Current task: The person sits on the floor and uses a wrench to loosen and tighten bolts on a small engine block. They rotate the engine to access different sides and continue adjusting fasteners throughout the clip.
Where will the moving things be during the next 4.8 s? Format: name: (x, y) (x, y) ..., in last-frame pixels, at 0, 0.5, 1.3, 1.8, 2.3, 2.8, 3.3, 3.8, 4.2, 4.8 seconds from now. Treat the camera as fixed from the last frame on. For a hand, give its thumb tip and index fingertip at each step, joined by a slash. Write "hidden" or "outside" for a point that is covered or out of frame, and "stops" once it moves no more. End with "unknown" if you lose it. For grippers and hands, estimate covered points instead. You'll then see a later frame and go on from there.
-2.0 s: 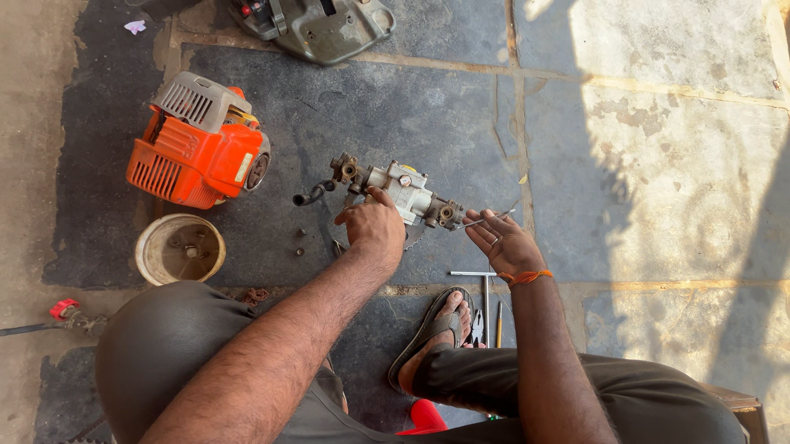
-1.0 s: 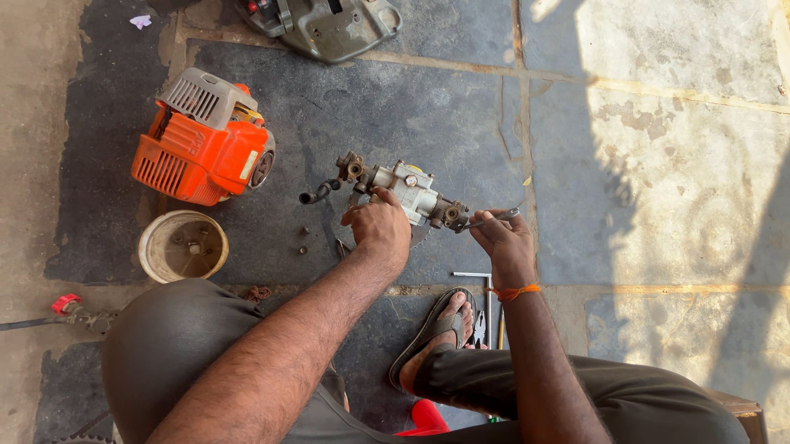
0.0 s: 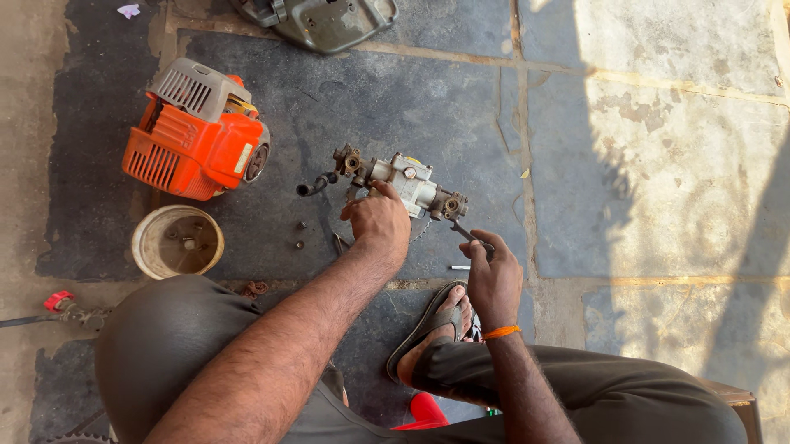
small steel wrench: (473, 239) (472, 241) (460, 234) (465, 241) (461, 241) (459, 238) (456, 238) (463, 240) (477, 225) (475, 222)
left hand: (385, 225)/(373, 178) (385, 225)/(376, 179) (387, 224)/(377, 178) (386, 211)/(373, 180) (383, 215)/(374, 180) (385, 217)/(374, 180) (388, 221)/(376, 180) (390, 217)/(375, 181) (388, 215)/(372, 181) (407, 212)/(371, 181)
right hand: (478, 242)/(475, 232) (474, 249)/(475, 237) (464, 246)/(466, 252) (464, 256)/(448, 261) (458, 258)/(450, 266) (455, 253)/(450, 259) (448, 254)/(447, 261) (456, 244)/(445, 246) (463, 219)/(453, 227) (462, 219)/(456, 223)

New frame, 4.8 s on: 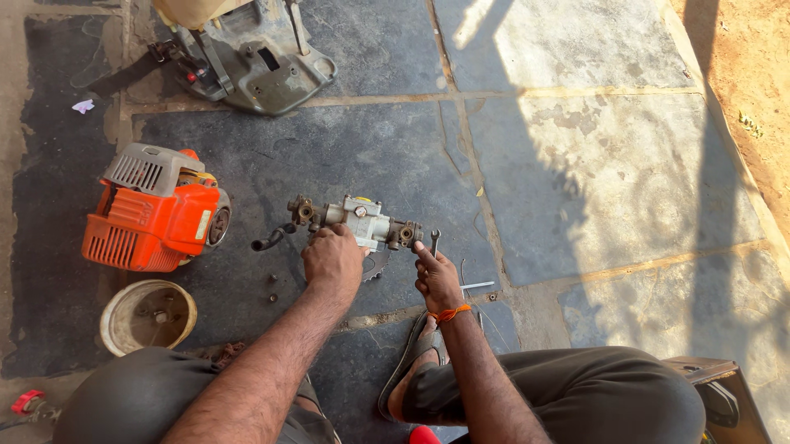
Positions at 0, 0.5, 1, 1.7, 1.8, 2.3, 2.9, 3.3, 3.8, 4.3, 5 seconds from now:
silver pump block with brass ends: (359, 223) (358, 221) (358, 218) (357, 219) (357, 220) (357, 218) (355, 223) (358, 239) (356, 248) (363, 227) (352, 216)
small steel wrench: (433, 247) (436, 245) (434, 243) (435, 245) (435, 242) (436, 241) (431, 244) (434, 258) (407, 242) hidden hidden
left hand: (365, 249)/(327, 226) (363, 249)/(327, 226) (364, 248)/(328, 227) (364, 248)/(329, 227) (363, 249)/(330, 227) (366, 246)/(331, 224) (361, 259)/(329, 231) (389, 267)/(353, 239) (388, 245)/(352, 229) (356, 215)/(358, 222) (356, 245)/(337, 229)
right hand: (420, 246)/(416, 251) (419, 246)/(418, 246) (418, 242)/(417, 248) (419, 243)/(417, 246) (418, 245)/(416, 245) (420, 241)/(418, 243) (413, 243)/(409, 251) (414, 257)/(412, 256) (386, 258)/(393, 241) (439, 217)/(433, 229) (414, 237)/(412, 238)

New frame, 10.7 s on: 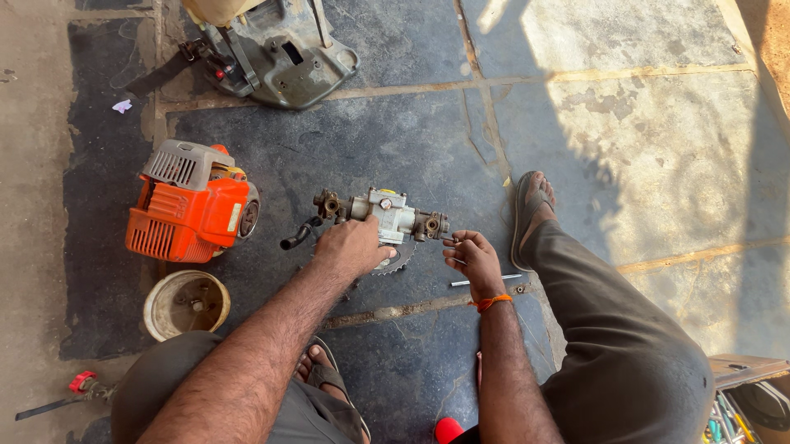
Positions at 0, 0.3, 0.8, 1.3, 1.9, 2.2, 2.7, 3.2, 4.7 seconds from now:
right hand: (461, 241)/(454, 234) (459, 238)/(450, 234) (491, 248)/(486, 243) (448, 212)/(445, 221) (447, 216)/(443, 220) (447, 217)/(443, 224) (447, 216)/(446, 227) (447, 220)/(443, 220) (448, 221)/(443, 227)

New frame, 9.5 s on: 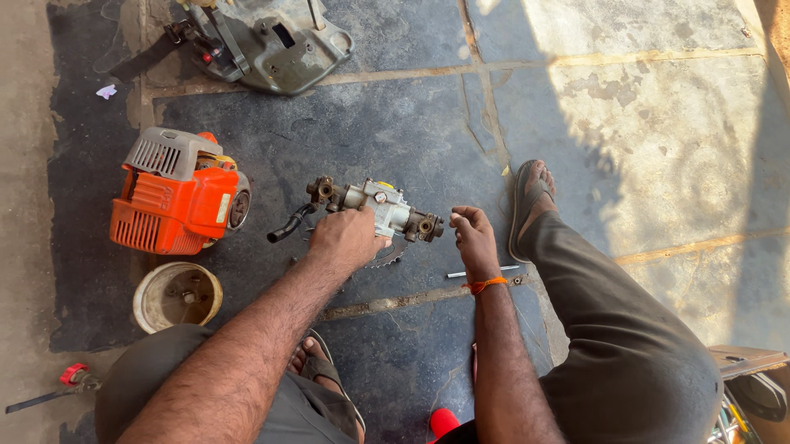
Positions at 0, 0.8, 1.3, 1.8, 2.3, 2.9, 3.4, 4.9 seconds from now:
right hand: (452, 217)/(448, 214) (444, 221)/(440, 221) (442, 216)/(442, 225) (444, 219)/(440, 224) (444, 220)/(438, 221) (444, 216)/(441, 222) (445, 220)/(444, 226) (445, 218)/(441, 231)

